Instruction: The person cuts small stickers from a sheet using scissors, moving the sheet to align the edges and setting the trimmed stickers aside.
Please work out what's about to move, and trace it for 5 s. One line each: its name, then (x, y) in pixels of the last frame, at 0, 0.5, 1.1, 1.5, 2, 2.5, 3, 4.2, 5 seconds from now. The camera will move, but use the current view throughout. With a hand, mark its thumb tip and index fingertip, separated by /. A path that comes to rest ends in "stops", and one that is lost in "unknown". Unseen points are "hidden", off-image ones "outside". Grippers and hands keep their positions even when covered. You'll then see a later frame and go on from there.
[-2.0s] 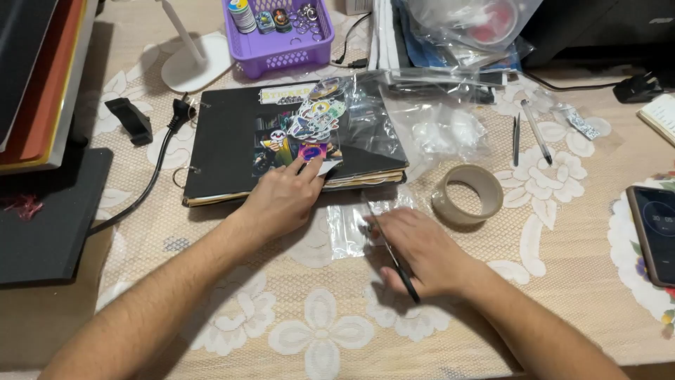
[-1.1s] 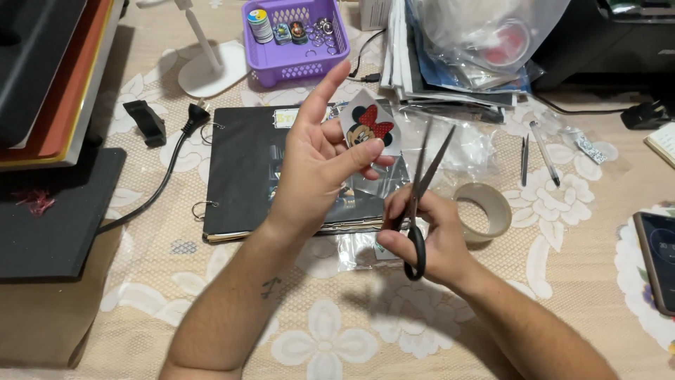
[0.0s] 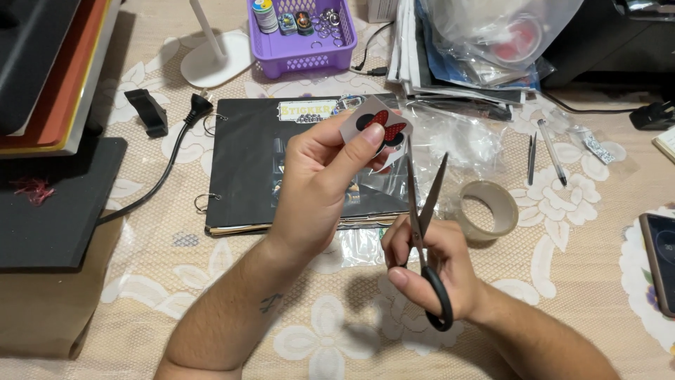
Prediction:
black-handled scissors: (419, 241) (415, 243) (429, 263) (420, 264) (420, 265) (420, 268) (422, 265) (432, 257) (434, 250)
Minnie Mouse sticker: (378, 129) (369, 122) (395, 225) (389, 229) (388, 232) (388, 233) (391, 234) (404, 235) (412, 240)
left hand: (378, 130)/(393, 124) (370, 127)/(377, 122) (398, 227)/(403, 223) (399, 239)/(392, 204) (393, 238)/(405, 170) (394, 243)/(384, 185) (392, 229)/(385, 224) (399, 232)/(392, 233) (409, 239)/(391, 247)
right hand: (390, 272)/(402, 267) (391, 280)/(406, 273) (404, 298)/(417, 293) (399, 301)/(411, 296) (399, 302)/(409, 294) (404, 295)/(414, 294) (405, 295)/(416, 294) (408, 282)/(421, 287) (408, 271)/(404, 267)

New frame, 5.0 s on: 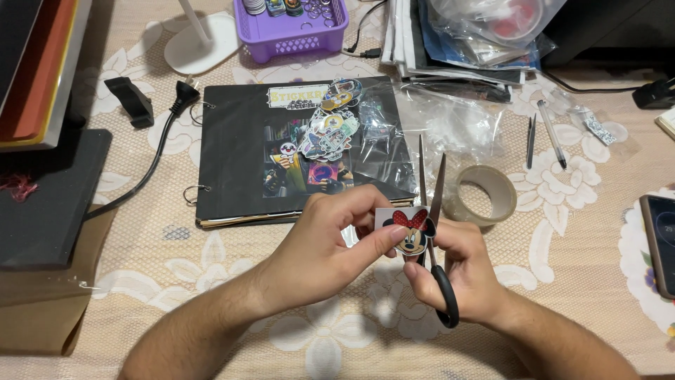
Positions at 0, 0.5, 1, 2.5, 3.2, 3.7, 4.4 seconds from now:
black-handled scissors: (430, 239) (429, 239) (428, 239) (427, 243) (425, 248) (424, 249) (420, 258)
Minnie Mouse sticker: (406, 229) (404, 226) (400, 224) (392, 205) (402, 214) (401, 213) (396, 215)
left hand: (404, 228)/(385, 237) (400, 227)/(378, 238) (394, 224)/(369, 232) (396, 215)/(385, 201) (397, 222)/(400, 219) (397, 223)/(397, 223) (392, 224)/(384, 226)
right hand: (403, 261)/(400, 257) (402, 263)/(409, 265) (404, 263)/(414, 269) (399, 268)/(414, 276) (399, 275)/(409, 274) (399, 274)/(411, 273) (397, 278)/(409, 281)

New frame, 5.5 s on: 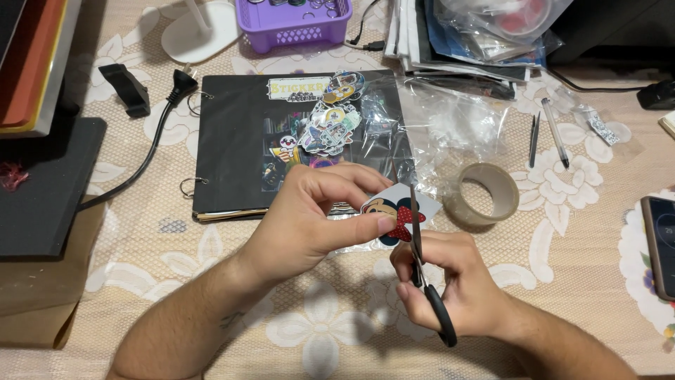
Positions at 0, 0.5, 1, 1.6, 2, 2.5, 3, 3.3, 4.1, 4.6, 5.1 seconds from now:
Minnie Mouse sticker: (398, 214) (398, 214) (396, 214) (393, 219) (396, 226) (395, 227) (395, 233) (396, 233) (400, 235) (406, 227) (407, 227)
left hand: (392, 223)/(382, 227) (393, 221)/(384, 225) (389, 223)/(378, 223) (388, 227)/(381, 226) (393, 235)/(382, 234) (391, 237)/(380, 236) (396, 241)/(388, 242) (396, 241)/(388, 240) (399, 243)/(394, 243) (402, 238)/(396, 239) (405, 238)/(396, 239)
right hand: (396, 281)/(412, 285) (394, 281)/(411, 285) (395, 280)/(409, 286) (397, 286)/(411, 289) (398, 289)/(413, 290) (400, 292)/(412, 294) (396, 296)/(415, 295) (400, 296)/(413, 295) (397, 295)/(416, 294) (397, 287)/(414, 291) (396, 286)/(411, 285)

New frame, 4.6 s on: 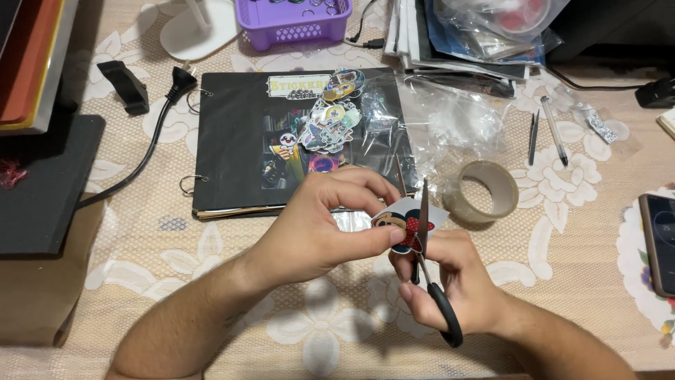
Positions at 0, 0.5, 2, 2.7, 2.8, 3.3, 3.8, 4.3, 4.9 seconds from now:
black-handled scissors: (421, 260) (422, 256) (423, 256) (424, 253) (424, 253) (427, 246) stops
left hand: (403, 234)/(396, 235) (405, 234)/(396, 236) (403, 225)/(400, 221) (403, 225)/(402, 218) (403, 223)/(402, 217) (407, 228)/(407, 225) (410, 231)/(405, 229) (408, 231)/(405, 226) (412, 224)/(411, 216)
right hand: (398, 284)/(414, 287) (397, 282)/(411, 281) (398, 278)/(414, 279) (399, 275)/(414, 279) (399, 273)/(415, 279) (400, 267)/(412, 271) (400, 264)/(413, 270) (400, 265)/(414, 271) (403, 265)/(418, 273)

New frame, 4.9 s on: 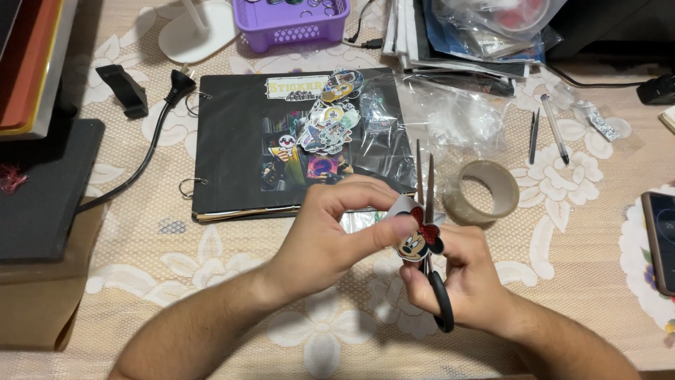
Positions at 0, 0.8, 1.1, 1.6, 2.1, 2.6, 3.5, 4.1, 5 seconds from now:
black-handled scissors: (427, 247) (423, 255) (422, 257) (421, 261) (421, 263) (432, 254) (433, 261) stops
Minnie Mouse sticker: (415, 231) (410, 247) (407, 249) (404, 251) (398, 255) (406, 232) (405, 239) (395, 230) (399, 221)
left hand: (412, 226)/(410, 218) (407, 228)/(410, 224) (406, 231)/(408, 228) (403, 233)/(399, 231) (403, 238)/(397, 234) (408, 231)/(412, 232) (411, 239)/(411, 237) (405, 231)/(403, 227) (402, 224)/(402, 233)
right hand: (403, 267)/(419, 275) (401, 276)/(416, 275) (401, 276)/(409, 275) (400, 278)/(406, 278) (404, 285)/(388, 270) (407, 272)/(407, 259) (410, 276)/(412, 270) (407, 278)/(417, 282) (406, 278)/(423, 289)

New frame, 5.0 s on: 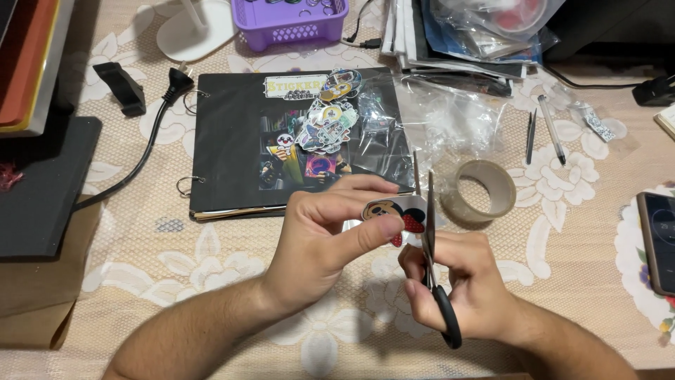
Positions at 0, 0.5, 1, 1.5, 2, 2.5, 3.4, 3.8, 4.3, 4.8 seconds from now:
Minnie Mouse sticker: (395, 220) (397, 224) (395, 226) (395, 231) (396, 232) (399, 232) (401, 238) (400, 234) (397, 225) (395, 220)
left hand: (398, 223)/(398, 232) (403, 232)/(400, 235) (401, 231)/(388, 242) (402, 237)/(393, 245) (404, 236)/(391, 248) (407, 239)/(397, 242) (414, 245)/(398, 252) (409, 241)/(403, 239) (403, 233)/(400, 234) (399, 225)/(389, 235)

